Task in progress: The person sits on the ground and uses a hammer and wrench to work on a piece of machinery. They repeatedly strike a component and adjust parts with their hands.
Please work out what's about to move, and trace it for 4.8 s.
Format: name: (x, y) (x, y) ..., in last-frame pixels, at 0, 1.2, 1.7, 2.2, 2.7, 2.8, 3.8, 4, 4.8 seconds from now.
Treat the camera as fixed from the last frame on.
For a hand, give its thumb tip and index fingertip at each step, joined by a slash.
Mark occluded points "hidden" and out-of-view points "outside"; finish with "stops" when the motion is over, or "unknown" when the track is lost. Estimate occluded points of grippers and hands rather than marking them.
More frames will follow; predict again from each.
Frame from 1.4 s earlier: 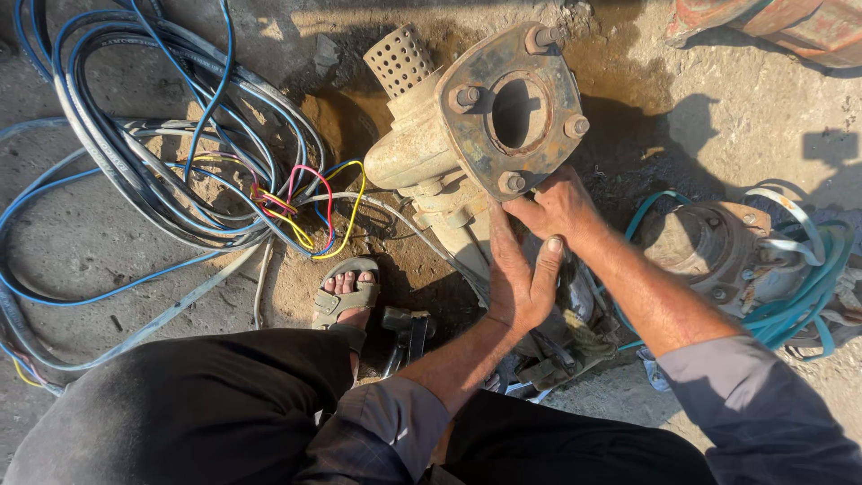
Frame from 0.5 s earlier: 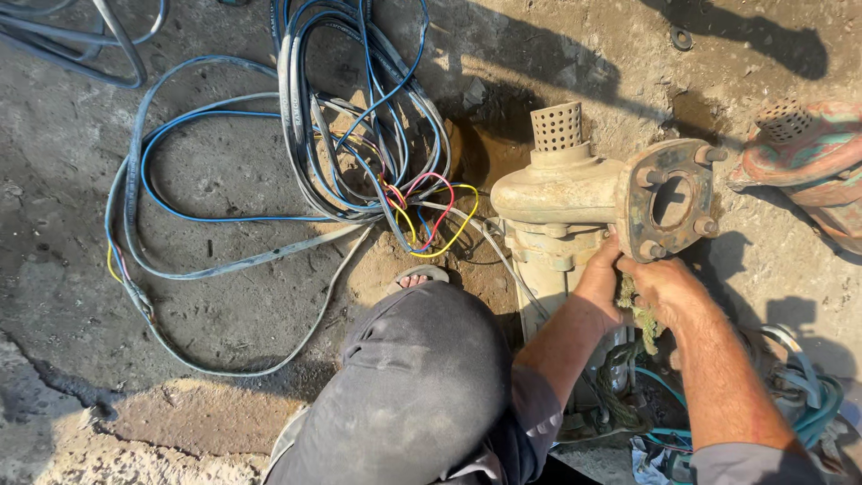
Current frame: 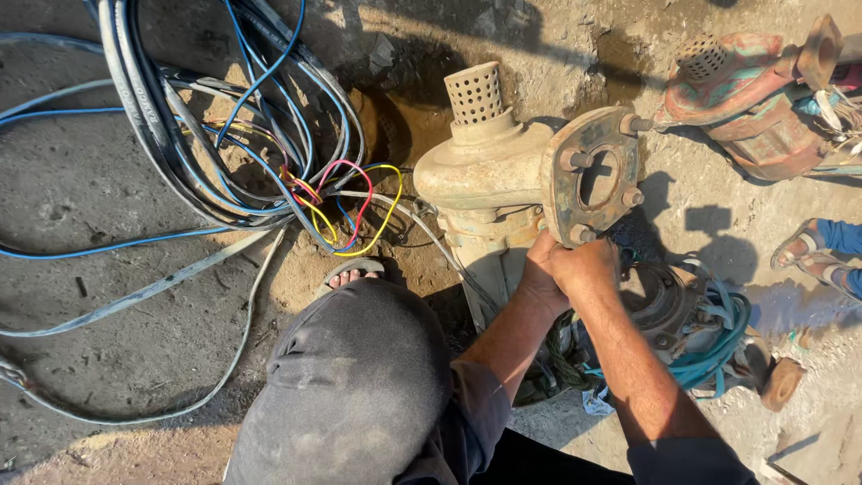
beige submersible pump with rope handle: (512, 229) (519, 242) (526, 254) (575, 298) stops
left hand: (564, 210)/(593, 210) (550, 242)/(521, 233) (545, 307)/(533, 288) (592, 294)/(600, 254) (549, 296)/(549, 265) (545, 303)/(537, 273) outside (648, 165)/(659, 125) (599, 188)/(609, 139)

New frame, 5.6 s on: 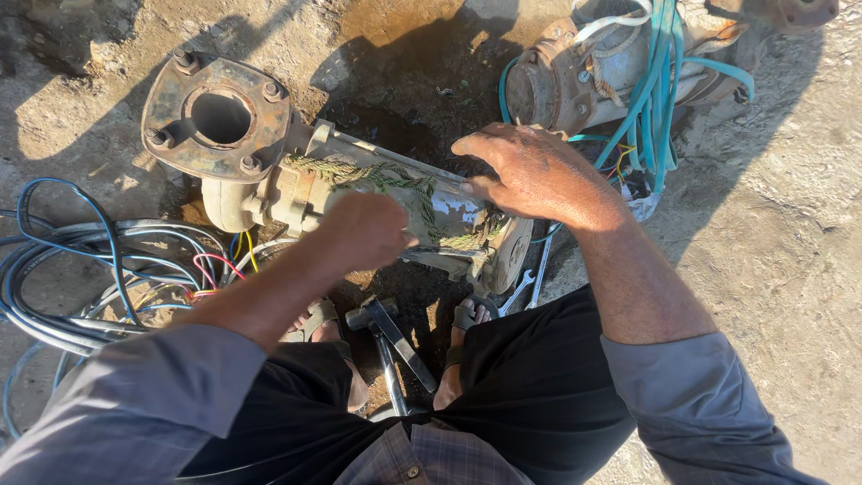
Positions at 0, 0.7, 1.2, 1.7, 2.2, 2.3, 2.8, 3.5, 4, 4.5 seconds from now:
left hand: (409, 242)/(380, 242) (465, 283)/(460, 284) (490, 250)/(474, 244) (362, 173)/(341, 161) (371, 172)/(363, 179) (376, 169)/(372, 176) (390, 180)/(375, 177) outside outside (515, 91)/(512, 92)
right hand: (470, 187)/(459, 149) (515, 203)/(505, 145) (451, 188)/(439, 140) (437, 216)/(426, 181) (425, 222)/(414, 182) (424, 217)/(414, 178) (426, 136)/(425, 106) (403, 100)/(388, 87) (391, 135)/(390, 100) (512, 158)/(515, 95)

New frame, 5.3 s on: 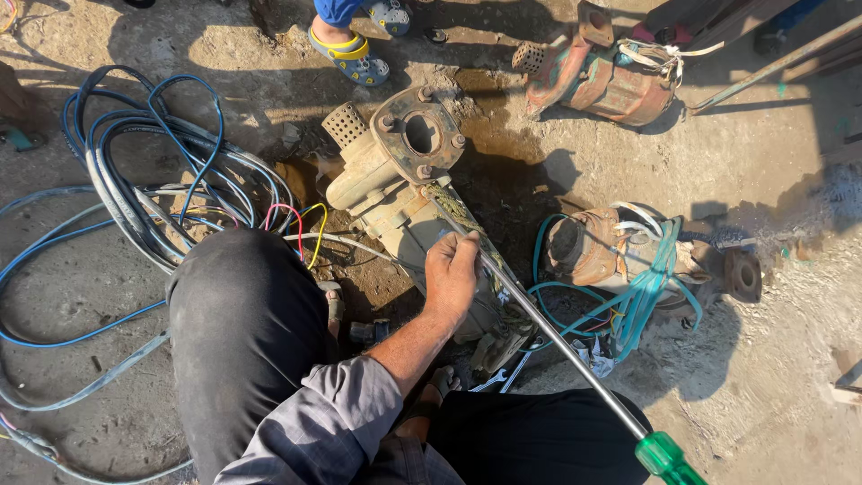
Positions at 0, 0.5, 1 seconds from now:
long green-handled screwdriver: (566, 350) (312, 270) (243, 224)
left hand: (470, 234)/(472, 258) (396, 207)/(417, 226) (385, 207)/(399, 206)
right hand: (633, 393)/(658, 370) (150, 444)/(102, 404) outside

